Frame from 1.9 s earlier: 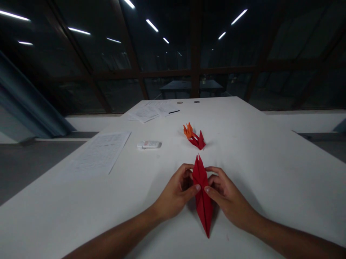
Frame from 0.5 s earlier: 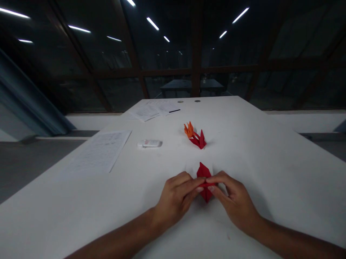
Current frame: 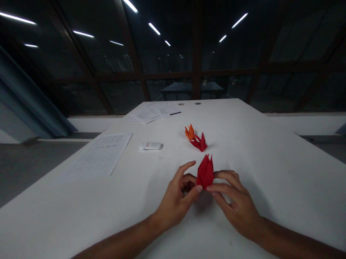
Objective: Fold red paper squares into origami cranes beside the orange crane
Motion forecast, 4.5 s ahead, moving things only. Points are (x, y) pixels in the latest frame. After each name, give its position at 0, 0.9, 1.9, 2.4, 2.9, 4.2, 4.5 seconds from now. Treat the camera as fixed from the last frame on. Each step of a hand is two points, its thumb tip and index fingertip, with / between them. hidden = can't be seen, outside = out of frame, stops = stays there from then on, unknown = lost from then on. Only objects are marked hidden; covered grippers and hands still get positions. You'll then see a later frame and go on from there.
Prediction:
left hand: (202, 186)/(195, 163) (204, 185)/(203, 187) (205, 187)/(201, 177) (202, 180)/(197, 177) (206, 188)/(204, 187) (200, 186)/(198, 173) (205, 191)/(205, 175)
right hand: (214, 191)/(208, 190) (215, 179)/(214, 171) (208, 184)/(204, 184) (207, 184)/(209, 185) (208, 183)/(212, 185) (208, 187)/(205, 182) (207, 189)/(207, 188)

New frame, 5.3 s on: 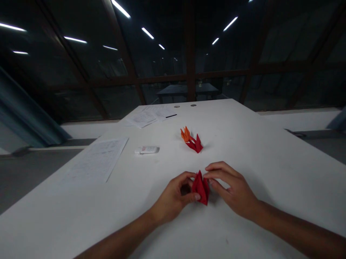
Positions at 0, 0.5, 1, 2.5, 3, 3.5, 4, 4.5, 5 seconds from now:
red paper crane: (201, 189) (200, 187) (200, 187) (198, 179) (194, 172) (194, 176) (195, 171) (196, 170) (190, 174)
left hand: (203, 198)/(200, 181) (201, 193)/(199, 180) (200, 193)/(199, 180) (192, 179)/(191, 180) (181, 171)/(183, 172) (180, 173)/(178, 181) (178, 169)/(177, 178) (179, 169)/(178, 179) (181, 168)/(182, 174)
right hand: (211, 180)/(203, 179) (212, 187)/(207, 187) (209, 189)/(209, 189) (210, 175)/(211, 179) (213, 171)/(216, 176) (213, 173)/(216, 179) (215, 169)/(219, 176) (215, 169)/(218, 175) (214, 170)/(213, 169)

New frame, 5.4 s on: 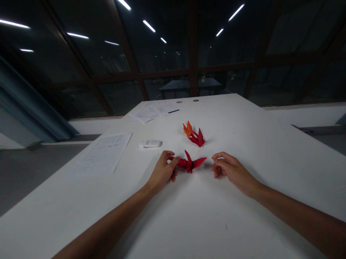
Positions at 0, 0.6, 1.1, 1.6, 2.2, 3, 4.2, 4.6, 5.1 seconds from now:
red paper crane: (190, 165) (190, 165) (185, 157) (179, 149) stops
red paper crane: (198, 140) (198, 140) (198, 140) (198, 140) (198, 140) (213, 147) (203, 174) (201, 180) (197, 175)
left hand: (180, 156)/(176, 155) (176, 153)/(173, 155) (172, 154)/(169, 151) (160, 147)/(158, 147) (199, 191)/(202, 191) (199, 190)/(202, 190) (199, 179)/(198, 171) (202, 190)/(200, 175) (202, 182)/(202, 179)
right hand: (214, 161)/(213, 160) (215, 160)/(214, 159) (215, 160)/(213, 159) (214, 161)/(213, 159) (209, 151)/(210, 143) (218, 147)/(219, 148) (208, 173)/(206, 167) (205, 177)/(203, 167) (202, 183)/(202, 176)

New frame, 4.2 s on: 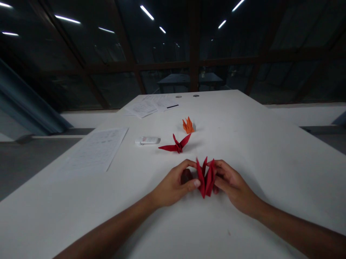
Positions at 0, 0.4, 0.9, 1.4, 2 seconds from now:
red paper crane: (206, 178) (203, 185) (199, 179) (199, 190) (197, 197)
left hand: (201, 183)/(200, 173) (205, 195)/(201, 177) (204, 186)/(204, 181) (203, 198)/(200, 197) (199, 204)/(193, 204)
right hand: (211, 176)/(208, 169) (207, 181)/(205, 169) (204, 187)/(204, 178) (210, 183)/(202, 170) (210, 184)/(208, 187)

